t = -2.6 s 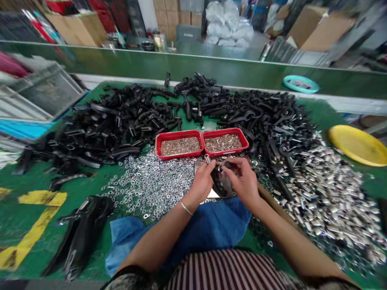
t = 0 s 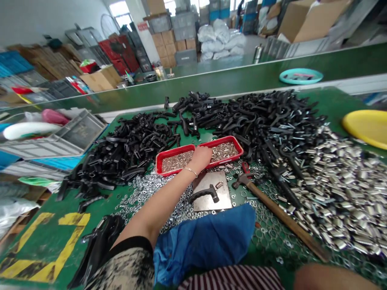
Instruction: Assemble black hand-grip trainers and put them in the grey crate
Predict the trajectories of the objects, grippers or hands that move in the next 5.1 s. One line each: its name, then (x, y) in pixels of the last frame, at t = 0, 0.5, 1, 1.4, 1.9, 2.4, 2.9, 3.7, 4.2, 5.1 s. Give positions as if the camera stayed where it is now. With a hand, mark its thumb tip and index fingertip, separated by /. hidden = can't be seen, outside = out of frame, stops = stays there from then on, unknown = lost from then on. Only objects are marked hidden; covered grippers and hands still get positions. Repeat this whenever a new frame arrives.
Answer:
wooden-handled claw hammer: (275, 209) (275, 209) (275, 209) (275, 209) (259, 196) (249, 187) (231, 191) (236, 181) stops
black grip handle with metal spring: (206, 193) (206, 193) (206, 193) (206, 193) (208, 189) (211, 191) (211, 193) (231, 201) (227, 203) (219, 207)
black hooked grip handle: (184, 126) (184, 126) (184, 126) (184, 126) (184, 126) (184, 126) (184, 126) (184, 126) (182, 120) (166, 139)
left hand: (209, 153)/(210, 155) (211, 162)/(210, 163) (212, 214)/(212, 216) (218, 228)/(218, 229) (205, 186)/(206, 186) (211, 185)/(210, 187) (217, 201)/(208, 177) (211, 190)/(207, 173) (189, 127)/(184, 124) (171, 143)/(158, 129)

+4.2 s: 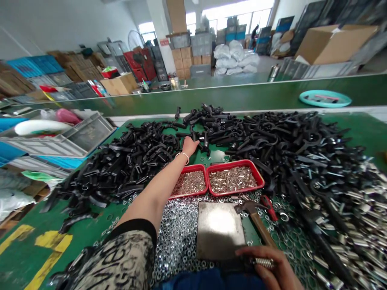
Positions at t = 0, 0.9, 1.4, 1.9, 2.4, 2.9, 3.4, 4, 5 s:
black grip handle with metal spring: (245, 263) (233, 265) (234, 281) (236, 279) (235, 269) outside (230, 258) (221, 245) (220, 245)
black hooked grip handle: (193, 135) (173, 159) (197, 256) (209, 273) (218, 242) (227, 289) (210, 251) (208, 235) (220, 221)
left hand: (199, 143)/(195, 140) (178, 166)/(166, 147) (207, 256)/(203, 228) (215, 248)/(222, 255) (224, 245)/(222, 238) outside/(241, 277) (236, 259)/(234, 234) unknown

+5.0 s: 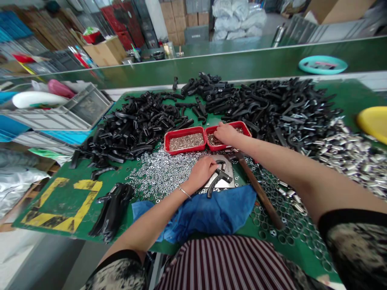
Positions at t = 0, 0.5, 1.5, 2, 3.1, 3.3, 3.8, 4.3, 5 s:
wooden-handled claw hammer: (259, 191) (259, 191) (259, 191) (259, 191) (243, 175) (276, 155) (293, 174) stops
red-handled screwdriver: (248, 155) (248, 155) (248, 155) (248, 155) (248, 155) (248, 155) (241, 154) (230, 145) (223, 152)
black grip handle with metal spring: (215, 182) (226, 179) (227, 178) (226, 174) (223, 181) (222, 183) (230, 184) (226, 184) (227, 184)
black hooked grip handle: (216, 168) (218, 166) (207, 187) (199, 179) (216, 170) (212, 177) (218, 185) (214, 180) (214, 178)
left hand: (219, 165)/(217, 167) (224, 179)/(222, 172) (227, 168)/(222, 162) (226, 170)/(222, 165) (219, 182)/(214, 166) (216, 171)/(211, 158) (219, 176)/(215, 167) (218, 178)/(214, 164) (218, 178)/(213, 163)
right hand: (219, 135)/(218, 138) (229, 166)/(229, 168) (229, 160)/(231, 164) (233, 164)/(237, 161) (240, 179)/(236, 175) (271, 158)/(271, 150) (243, 161)/(247, 157) (232, 148)/(234, 149) (224, 155)/(228, 155)

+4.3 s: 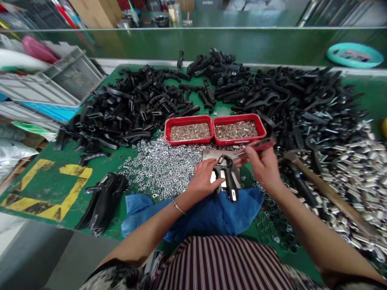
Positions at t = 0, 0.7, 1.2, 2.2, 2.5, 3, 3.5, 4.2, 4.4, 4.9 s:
red-handled screwdriver: (257, 147) (240, 152) (227, 149) (250, 158) (259, 152) (238, 155) (223, 165) (251, 157) (254, 171) (254, 171)
black grip handle with metal spring: (231, 184) (232, 185) (231, 184) (231, 183) (232, 183) (233, 184) (232, 192) (230, 182) stops
left hand: (224, 178)/(221, 161) (224, 178)/(220, 161) (223, 177)/(220, 162) (223, 177)/(220, 162) (224, 177)/(220, 162) (224, 177)/(220, 162) (223, 177)/(220, 162) (204, 149)/(206, 145) (183, 132)/(183, 131) (181, 127)/(181, 130)
right hand: (248, 147)/(248, 148) (236, 154)/(239, 154) (225, 146)/(228, 149) (238, 158)/(242, 155) (251, 154)/(249, 152) (234, 155)/(235, 154) (221, 162)/(224, 159) (248, 154)/(252, 152) (237, 142)/(237, 139) (190, 132)/(192, 134)

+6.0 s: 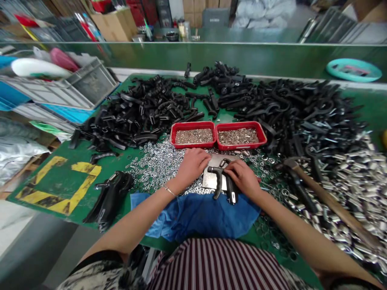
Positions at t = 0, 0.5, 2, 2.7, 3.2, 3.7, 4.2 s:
wooden-handled claw hammer: (323, 196) (323, 196) (242, 178) (257, 185) (269, 182) (271, 179) (269, 178)
left hand: (211, 159)/(211, 159) (222, 170)/(221, 171) (192, 134)/(192, 135) (226, 157)/(230, 158) (226, 156)/(230, 157) (230, 157)/(230, 159) (233, 159)/(229, 160)
right hand: (226, 170)/(225, 171) (231, 172)/(227, 172) (247, 185)/(248, 189) (254, 192)/(253, 202) (266, 188)/(259, 195) (267, 185)/(260, 190) (266, 185)/(258, 189)

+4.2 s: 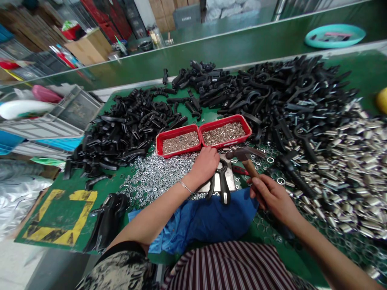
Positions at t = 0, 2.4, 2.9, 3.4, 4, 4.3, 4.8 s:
wooden-handled claw hammer: (253, 173) hidden hidden hidden (302, 186) stops
black plastic grip handle: hidden hidden (136, 182) (152, 178) (166, 168) (178, 176) (178, 174)

